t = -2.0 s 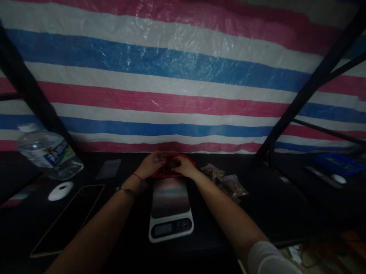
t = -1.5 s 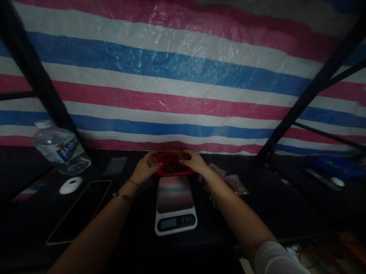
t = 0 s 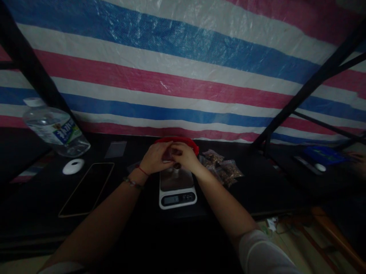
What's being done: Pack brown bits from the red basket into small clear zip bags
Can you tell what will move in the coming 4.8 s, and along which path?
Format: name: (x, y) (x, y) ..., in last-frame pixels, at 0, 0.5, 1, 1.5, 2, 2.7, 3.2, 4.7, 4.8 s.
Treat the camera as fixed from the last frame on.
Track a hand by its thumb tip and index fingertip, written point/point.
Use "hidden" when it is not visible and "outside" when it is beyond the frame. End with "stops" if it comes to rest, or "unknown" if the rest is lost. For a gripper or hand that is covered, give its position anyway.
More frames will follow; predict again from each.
small clear zip bag: (169, 154) (171, 154) (169, 155) (159, 150) (162, 150) (161, 150) hidden (160, 150) (160, 150)
left hand: (175, 162)/(174, 143) (174, 161)/(173, 142) (173, 162)/(173, 148) (165, 152)/(163, 143) (165, 154)/(165, 144) (165, 154)/(167, 145) unknown
right hand: (173, 155)/(168, 150) (177, 157)/(173, 148) (180, 154)/(175, 152) (177, 150)/(172, 147) (173, 154)/(172, 155) (176, 154)/(173, 155) (178, 154)/(174, 155) (178, 167)/(171, 169) (179, 166)/(170, 170)

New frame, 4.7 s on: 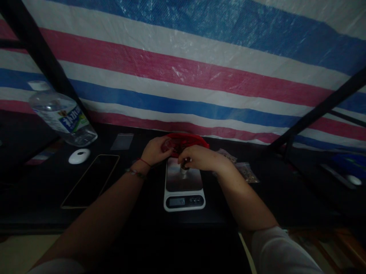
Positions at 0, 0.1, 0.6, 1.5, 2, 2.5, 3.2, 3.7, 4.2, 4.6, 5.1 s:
small clear zip bag: (168, 145) (168, 146) (168, 146) (172, 157) (174, 158) (171, 154) (169, 151) (171, 149) (173, 151) (178, 146) (174, 148)
left hand: (173, 149)/(174, 138) (173, 149)/(174, 138) (172, 149)/(173, 139) (175, 162)/(175, 158) (179, 163)/(177, 161) (177, 152)/(177, 150) (175, 150)/(172, 148) (178, 155)/(175, 144) (180, 155)/(178, 143) (171, 150)/(175, 136) (178, 157)/(178, 136)
right hand: (187, 167)/(179, 168) (187, 165)/(178, 168) (190, 158)/(185, 162) (186, 169)/(183, 167) (191, 160)/(188, 161) (181, 151)/(180, 152) (191, 168)/(188, 167) (188, 161)/(187, 161) (176, 150)/(173, 153) (187, 151)/(181, 149) (177, 152)/(173, 149)

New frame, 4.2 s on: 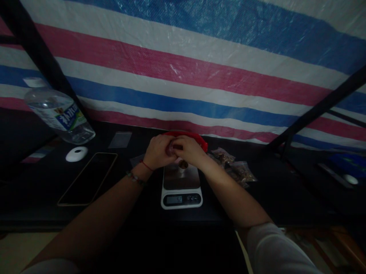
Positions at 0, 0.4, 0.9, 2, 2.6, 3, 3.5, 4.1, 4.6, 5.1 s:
small clear measuring cup: (183, 165) (183, 165) (183, 165) (190, 156) (190, 151) (189, 152) (186, 155) (187, 152) (183, 167) (181, 170)
small clear zip bag: (171, 149) (175, 144) (172, 147) (174, 150) (176, 152) (178, 154) (177, 155) (174, 151) (151, 137) (157, 141)
left hand: (177, 154)/(176, 141) (169, 149)/(172, 135) (176, 155)/(176, 134) (181, 160)/(178, 142) (183, 162)/(180, 149) (184, 164)/(182, 149) (185, 166)/(183, 151) (182, 160)/(180, 151) (160, 137)/(156, 133) (163, 144)/(160, 143)
right hand: (173, 149)/(171, 152) (184, 149)/(179, 148) (174, 150)/(171, 147) (185, 162)/(185, 151) (187, 158)/(189, 145) (185, 160)/(189, 148) (184, 160)/(182, 153) (187, 158)/(187, 141) (179, 178)/(177, 160) (196, 145)/(193, 145)

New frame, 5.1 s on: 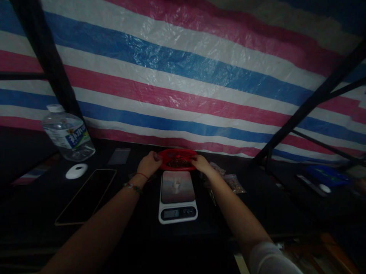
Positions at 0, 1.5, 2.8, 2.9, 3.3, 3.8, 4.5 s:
right hand: (192, 160)/(188, 161) (174, 167)/(171, 165) (177, 169)/(173, 164) (177, 168)/(172, 166) (176, 166)/(173, 167) (180, 162)/(175, 162) (179, 166)/(174, 167)

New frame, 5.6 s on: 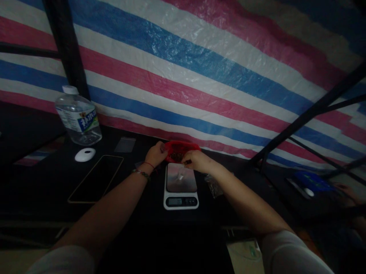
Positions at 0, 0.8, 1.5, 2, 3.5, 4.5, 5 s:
right hand: (186, 166)/(180, 167) (182, 174)/(176, 171) (175, 162)/(170, 158) (172, 159)/(169, 159) (179, 160)/(175, 160) (181, 163)/(178, 160) (182, 161)/(179, 159)

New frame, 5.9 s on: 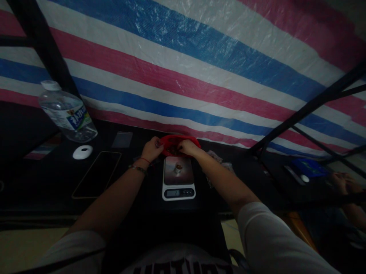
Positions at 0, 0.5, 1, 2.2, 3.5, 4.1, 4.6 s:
right hand: (180, 151)/(177, 151) (180, 161)/(176, 160) (178, 167)/(175, 166) (185, 158)/(182, 158) (181, 153)/(177, 153) (180, 166)/(175, 166) (196, 150)/(190, 144)

